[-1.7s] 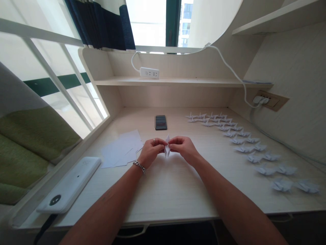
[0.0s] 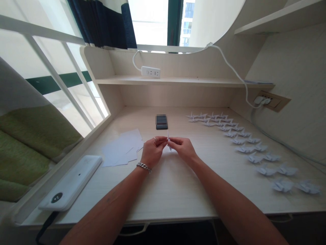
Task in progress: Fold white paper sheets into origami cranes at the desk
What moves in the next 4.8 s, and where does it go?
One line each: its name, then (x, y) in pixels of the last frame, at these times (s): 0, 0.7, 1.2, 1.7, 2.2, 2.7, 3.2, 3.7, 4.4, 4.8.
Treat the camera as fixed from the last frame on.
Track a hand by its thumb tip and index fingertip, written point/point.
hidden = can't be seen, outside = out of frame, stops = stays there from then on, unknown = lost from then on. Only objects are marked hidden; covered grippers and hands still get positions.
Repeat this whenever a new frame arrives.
white origami paper crane: (169, 142) (169, 144) (169, 149) (169, 148) (169, 149) (169, 149) (168, 148) (169, 144) (169, 142) (167, 140)
left hand: (169, 142)/(168, 139) (170, 145)/(168, 144) (170, 146)/(168, 144) (170, 143)/(169, 143) (170, 146)/(169, 145) (170, 145)/(169, 147) (167, 144)/(168, 146) (168, 146)/(168, 148) (171, 140)/(168, 142) (170, 141)/(167, 142)
right hand: (168, 142)/(166, 140) (169, 144)/(168, 144) (172, 144)/(171, 143) (170, 145)/(170, 144) (170, 146)/(169, 147) (171, 146)/(169, 147) (169, 146)/(169, 147) (170, 145)/(170, 144) (169, 142)/(168, 142) (167, 142)/(167, 140)

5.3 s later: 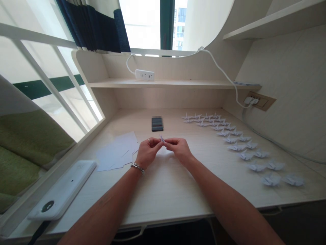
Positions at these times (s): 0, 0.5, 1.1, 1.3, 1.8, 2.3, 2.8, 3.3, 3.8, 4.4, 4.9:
white origami paper crane: (162, 141) (162, 141) (163, 142) (164, 142) (164, 146) (165, 146) (163, 144) (163, 145) (163, 146) (163, 148) (164, 148)
right hand: (163, 144)/(162, 141) (163, 143)/(163, 141) (163, 143)/(164, 142) (163, 143)/(165, 142) (163, 144)/(166, 138) (164, 141)/(167, 137) (163, 143)/(164, 141) (165, 143)/(165, 141) (164, 145)/(166, 142) (166, 147)/(164, 146) (168, 146)/(166, 149)

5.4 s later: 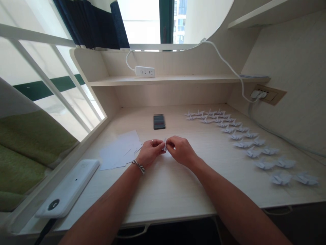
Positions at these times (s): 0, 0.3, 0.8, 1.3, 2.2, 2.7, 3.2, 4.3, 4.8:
left hand: (168, 144)/(166, 146) (167, 142)/(165, 143) (166, 140)/(165, 142) (166, 140)/(165, 142) (167, 140)/(163, 138) (165, 141)/(164, 140) stops
right hand: (169, 145)/(168, 148) (167, 143)/(164, 145) (167, 142)/(164, 143) (166, 142)/(166, 144) (167, 141)/(168, 144) (166, 138)/(166, 142) (166, 142)/(166, 144) stops

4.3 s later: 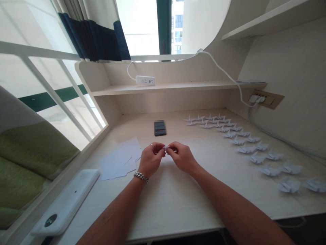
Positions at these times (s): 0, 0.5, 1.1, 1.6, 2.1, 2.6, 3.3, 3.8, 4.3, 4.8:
white origami paper crane: (166, 148) (165, 151) (166, 153) (166, 152) (168, 153) (168, 148) (167, 147) (167, 145) (168, 147) (173, 142)
left hand: (166, 150)/(164, 148) (166, 151)/(165, 148) (166, 153)/(165, 150) (168, 152)/(165, 156) (168, 151)/(165, 157) (168, 148)/(166, 153) (164, 146)/(162, 150) (164, 147)/(162, 150) (168, 148)/(165, 155) (157, 141)/(156, 148)
right hand: (166, 149)/(165, 151) (166, 149)/(167, 152) (167, 153)/(169, 156) (168, 150)/(170, 154) (167, 150)/(170, 155) (169, 145)/(169, 150) (171, 142)/(170, 148) (174, 140)/(175, 147) (170, 143)/(174, 149) (176, 139)/(179, 144)

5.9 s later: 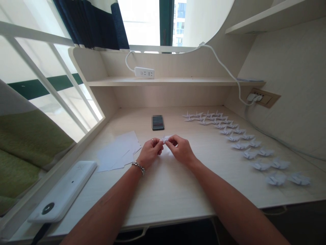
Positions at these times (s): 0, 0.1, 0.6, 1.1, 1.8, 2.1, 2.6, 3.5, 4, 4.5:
white origami paper crane: (166, 140) (165, 139) (178, 131) (190, 123) (189, 121) (190, 121) (189, 121) (191, 124) stops
left hand: (165, 141)/(162, 147) (166, 141)/(163, 147) (164, 140)/(162, 145) (169, 146)/(167, 148) (169, 148)/(168, 151) (169, 148)/(168, 151) (169, 149)/(169, 152) (158, 148)/(158, 149) (110, 159)/(105, 154) (112, 160)/(105, 152)
right hand: (166, 142)/(168, 144) (167, 142)/(168, 144) (181, 133)/(180, 135) (192, 125)/(191, 126) (192, 123)/(192, 125) (192, 123)/(192, 125) (193, 124)/(192, 125) (178, 139)/(179, 141) (169, 152)/(170, 154) (170, 153)/(170, 155)

